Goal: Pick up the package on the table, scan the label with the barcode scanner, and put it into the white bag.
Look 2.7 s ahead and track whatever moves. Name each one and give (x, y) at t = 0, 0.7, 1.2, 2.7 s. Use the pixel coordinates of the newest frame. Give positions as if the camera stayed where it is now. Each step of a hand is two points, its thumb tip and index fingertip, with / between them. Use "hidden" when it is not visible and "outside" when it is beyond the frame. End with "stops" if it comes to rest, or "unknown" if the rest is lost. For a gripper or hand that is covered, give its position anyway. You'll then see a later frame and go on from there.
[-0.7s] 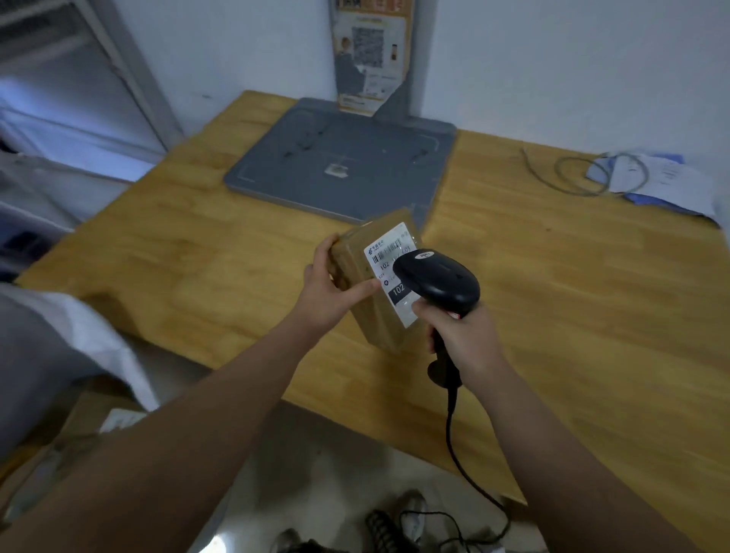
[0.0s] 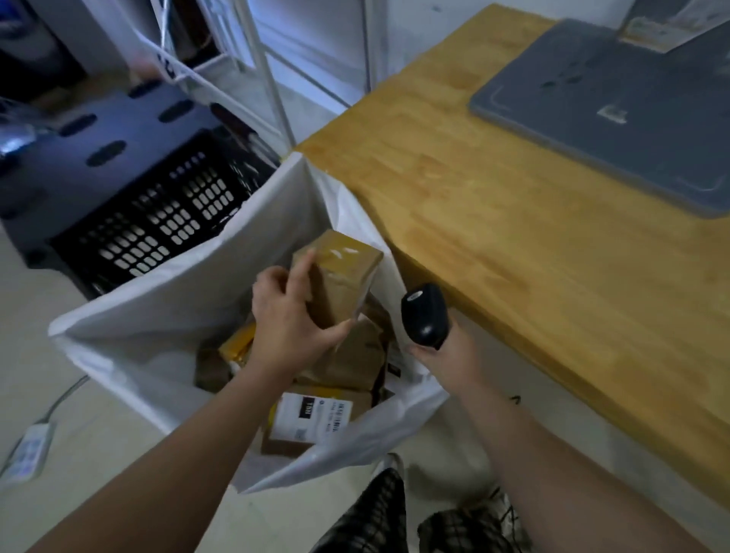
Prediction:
brown cardboard package with white label: (336, 277) (389, 297) (386, 319) hidden
black handheld barcode scanner: (425, 319) (449, 281) (460, 301) outside
left hand: (354, 320)/(310, 245) (388, 296)/(362, 255) (382, 279)/(371, 267) outside
right hand: (404, 343)/(424, 313) (435, 312)/(442, 307) (443, 329)/(458, 317) outside

